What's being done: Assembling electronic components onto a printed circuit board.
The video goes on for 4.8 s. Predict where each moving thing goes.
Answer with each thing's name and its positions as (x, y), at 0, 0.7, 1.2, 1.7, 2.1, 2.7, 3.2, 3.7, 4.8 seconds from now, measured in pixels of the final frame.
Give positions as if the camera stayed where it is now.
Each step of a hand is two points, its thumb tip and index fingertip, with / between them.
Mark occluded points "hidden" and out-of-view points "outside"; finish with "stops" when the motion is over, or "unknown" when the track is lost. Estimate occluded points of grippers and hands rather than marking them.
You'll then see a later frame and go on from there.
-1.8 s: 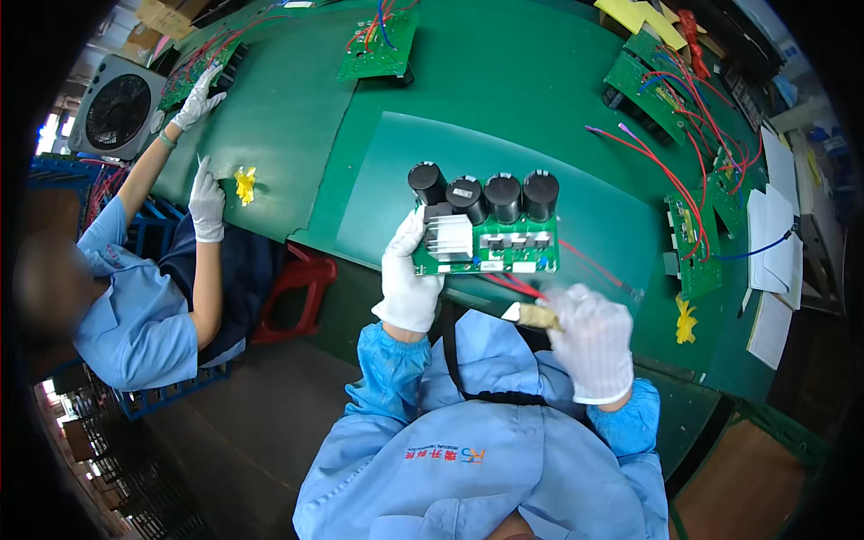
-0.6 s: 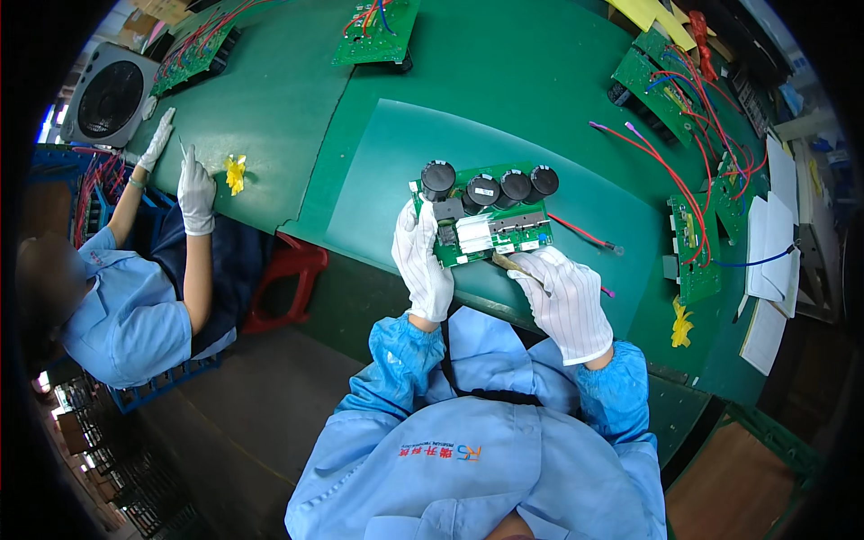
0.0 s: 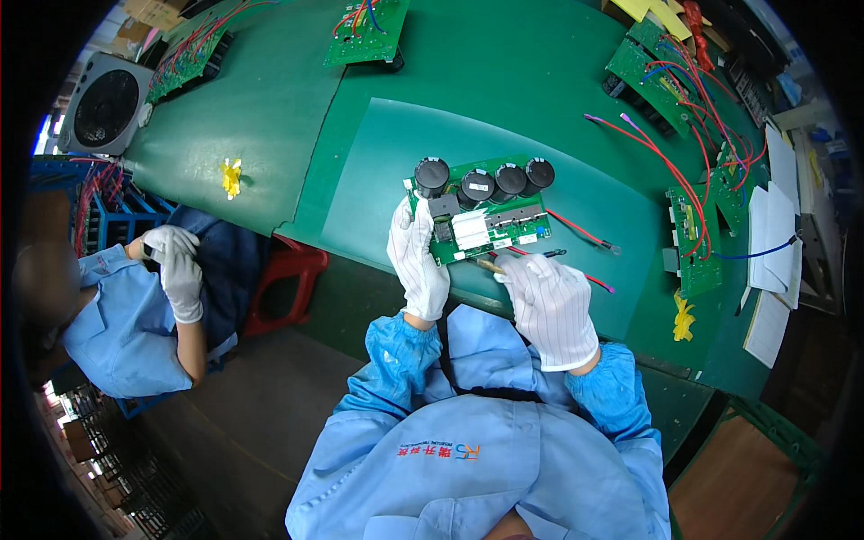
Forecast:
green circuit board with black capacitors and wires: (481, 212) (490, 228) (488, 236) (478, 242) (473, 243) (472, 252) (469, 249) (466, 250) (507, 252)
small blade tool with tape-wrapped handle: (491, 267) (532, 313) (542, 318) (555, 320) (549, 322) (550, 323) (561, 316) (545, 316) (587, 286)
left hand: (430, 224)/(425, 197) (437, 233)/(436, 199) (416, 218)/(426, 195) (408, 226)/(412, 198) (389, 226)/(410, 205) (413, 241)/(409, 218) (378, 226)/(402, 212) (396, 237)/(407, 218) (422, 238)/(457, 234)
right hand: (512, 284)/(507, 265) (531, 311)/(537, 291) (538, 311)/(543, 296) (532, 316)/(532, 297) (530, 316)/(527, 298) (528, 309)/(528, 304) (535, 299)/(535, 301) (527, 303)/(527, 288) (554, 293)/(563, 247)

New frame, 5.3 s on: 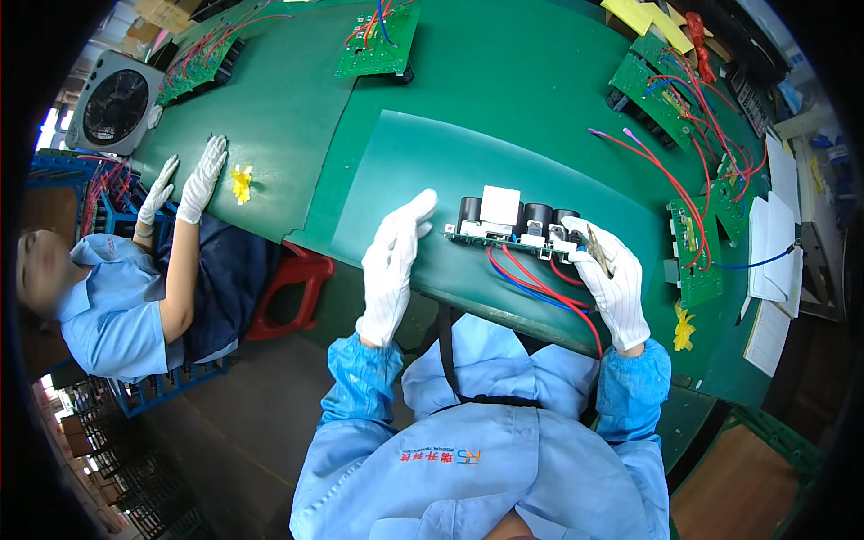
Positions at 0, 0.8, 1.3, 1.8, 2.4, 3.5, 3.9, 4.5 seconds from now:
green circuit board with black capacitors and wires: (514, 228) (519, 226) (518, 226) (534, 261) (531, 253) (530, 251) (529, 250) (523, 251)
small blade tool with tape-wrapped handle: (597, 251) (628, 263) (572, 276) (615, 264) (612, 257) stops
left hand: (402, 221)/(422, 195) (429, 216)/(452, 209) (434, 210)/(473, 203) (466, 211)/(474, 224) (465, 208)/(471, 226) (461, 212)/(466, 229) (457, 202)/(461, 236) (452, 201)/(458, 236)
right hand: (569, 257)/(574, 225) (595, 261)/(608, 215) (540, 292)/(614, 215) (581, 257)/(589, 257) (583, 248)/(591, 253) (581, 243)/(584, 244) (579, 242)/(583, 242) (590, 245)/(587, 257)

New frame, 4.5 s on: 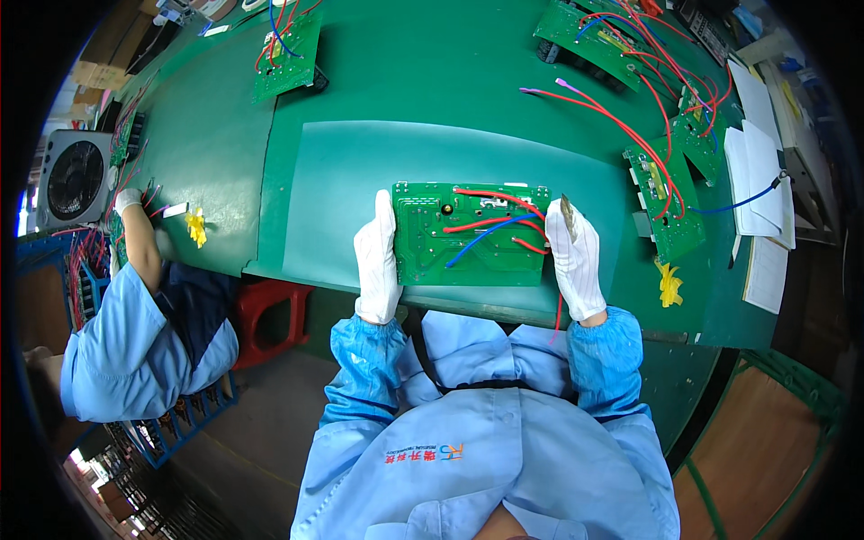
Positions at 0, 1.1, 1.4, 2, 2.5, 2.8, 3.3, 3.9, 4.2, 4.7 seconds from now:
green circuit board with black capacitors and wires: (470, 235) (470, 239) (471, 239) (489, 227) (468, 217) (472, 218) (485, 224) (486, 233) (495, 241) (487, 238)
small blade tool with tape-wrapped handle: (568, 219) (583, 238) (584, 237) (596, 226) (506, 294) (485, 280) (505, 326) (553, 269) (619, 241) (581, 295)
left hand: (383, 199)/(401, 232) (376, 205)/(406, 227) (378, 205)/(408, 224) (418, 198)/(434, 211) (454, 211)/(452, 190) (458, 213)/(459, 196) (422, 220)/(429, 198) (420, 215)/(429, 201) (430, 210)/(436, 219) (428, 223)/(431, 205)
right hand: (542, 213)/(544, 226) (549, 232)/(548, 211) (551, 230)/(550, 211) (573, 213)/(568, 213) (495, 267)/(475, 235) (492, 252)/(474, 220) (515, 298)/(512, 251) (548, 281)/(551, 226) (590, 253)/(573, 240) (557, 286)/(551, 250)

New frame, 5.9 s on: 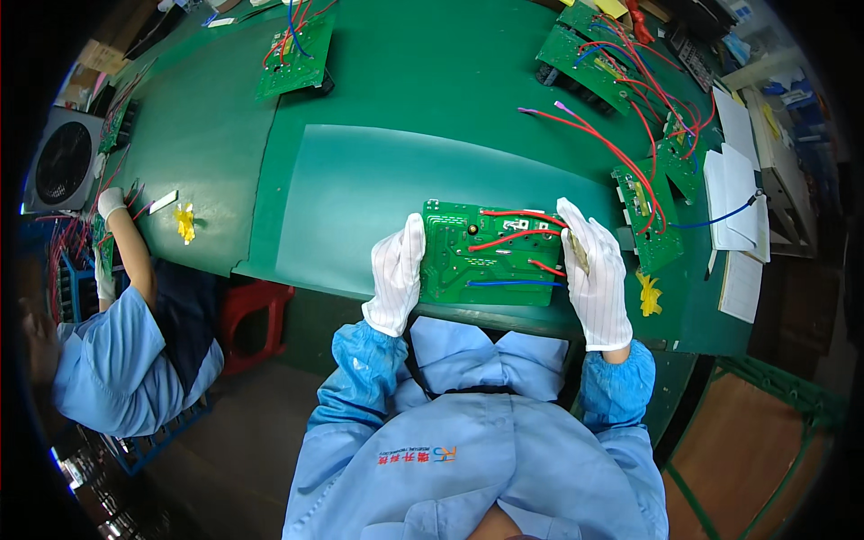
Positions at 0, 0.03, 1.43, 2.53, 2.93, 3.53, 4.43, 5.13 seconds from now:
green circuit board with black capacitors and wires: (491, 254) (491, 254) (491, 256) (467, 279) (465, 283) (459, 289) (462, 285) (435, 255)
small blade tool with tape-wrapped handle: (578, 251) (578, 251) (588, 255) (588, 312) (580, 316) (563, 333) (565, 326) (545, 316)
left hand: (418, 236)/(421, 211) (417, 237)/(419, 211) (428, 246)/(430, 218) (410, 299)/(408, 260) (404, 302)/(402, 263) (404, 308)/(399, 273) (401, 304)/(390, 269) (355, 252)/(378, 259)
right hand: (566, 246)/(564, 207) (566, 246)/(564, 207) (571, 240)/(569, 211) (560, 296)/(549, 274) (553, 299)/(543, 278) (541, 314)/(537, 289) (542, 310)/(537, 286) (515, 310)/(502, 296)

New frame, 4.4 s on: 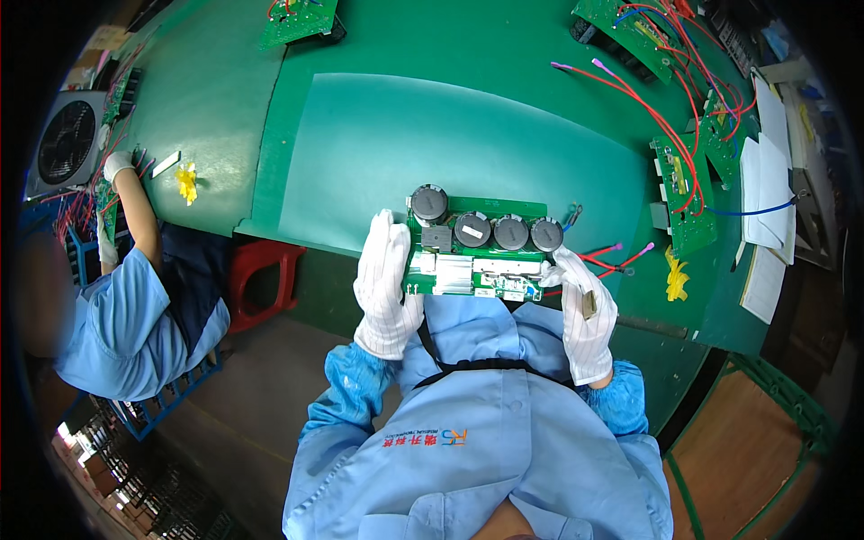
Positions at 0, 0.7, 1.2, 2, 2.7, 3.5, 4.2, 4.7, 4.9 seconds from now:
green circuit board with black capacitors and wires: (481, 248) (457, 213) (248, 115) (220, 124) stops
green circuit board with black capacitors and wires: (683, 193) (683, 193) (683, 193) (685, 179) (461, 174) (467, 156) (482, 187) stops
small blade tool with tape-wrapped handle: (589, 304) (570, 290) (563, 279) (640, 173) (552, 183) (550, 169) (613, 253) (590, 233) (573, 232)
left hand: (414, 266)/(402, 228) (365, 208)/(390, 216) (187, 120)/(202, 130) (492, 167)/(508, 136) (402, 227)/(374, 178) (467, 171)/(469, 120) (554, 263)/(566, 221) (539, 267)/(557, 247) (539, 269)/(564, 253)
right hand: (565, 283)/(563, 256) (537, 281)/(524, 264) (531, 265)/(515, 243) (657, 180)/(666, 156) (534, 148)/(501, 132) (553, 182)/(547, 155) (593, 239)/(574, 213) (579, 235)/(588, 191) (580, 246)/(581, 206)

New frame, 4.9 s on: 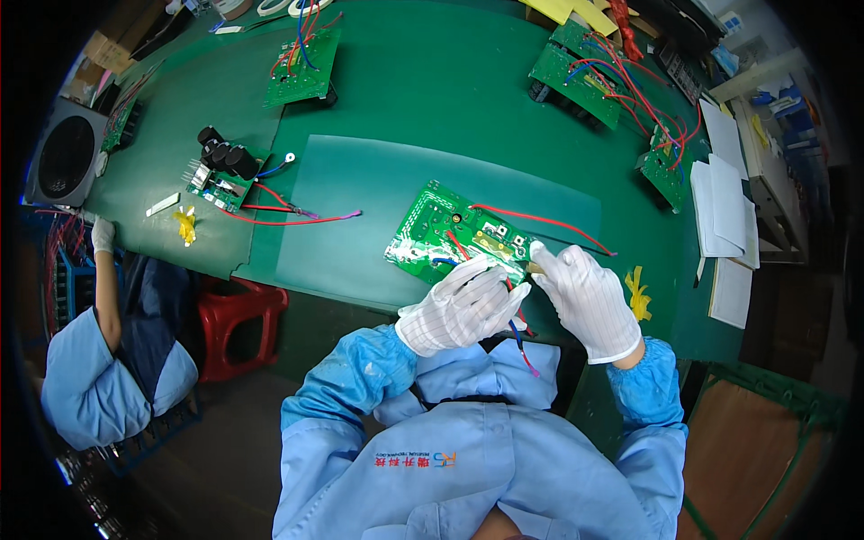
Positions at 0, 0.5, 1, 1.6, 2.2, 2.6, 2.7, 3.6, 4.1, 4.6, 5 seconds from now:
green circuit board with black capacitors and wires: (456, 243) (456, 243) (457, 240) (457, 240) (456, 241) (453, 240) (453, 239) (437, 255) stops
small blade tool with tape-wrapped handle: (536, 270) (518, 275) (515, 271) (520, 249) (518, 265) hidden hidden hidden (556, 263) (496, 235) (499, 236)
strip of yellow tape: (493, 246) (493, 246) (493, 246) (493, 246) (493, 246) (485, 237) (478, 217) (634, 280) stops
left hand: (508, 306)/(528, 288) (505, 309)/(521, 293) (507, 310)/(523, 294) (507, 309)/(525, 292) (509, 309)/(527, 291) (515, 304)/(527, 286) (514, 304)/(526, 286) (420, 332)/(418, 300) (404, 286)/(420, 246) (428, 284)/(417, 232) (435, 287)/(419, 232)
right hand: (543, 282)/(541, 246) (535, 285)/(515, 249) (531, 286)/(513, 252) (536, 253)/(526, 229) (529, 280)/(515, 238) (521, 254)/(499, 227) (533, 239)/(511, 213) (653, 276)/(657, 253) (547, 272)/(560, 241) (515, 241)/(500, 219) (516, 242)/(500, 222)

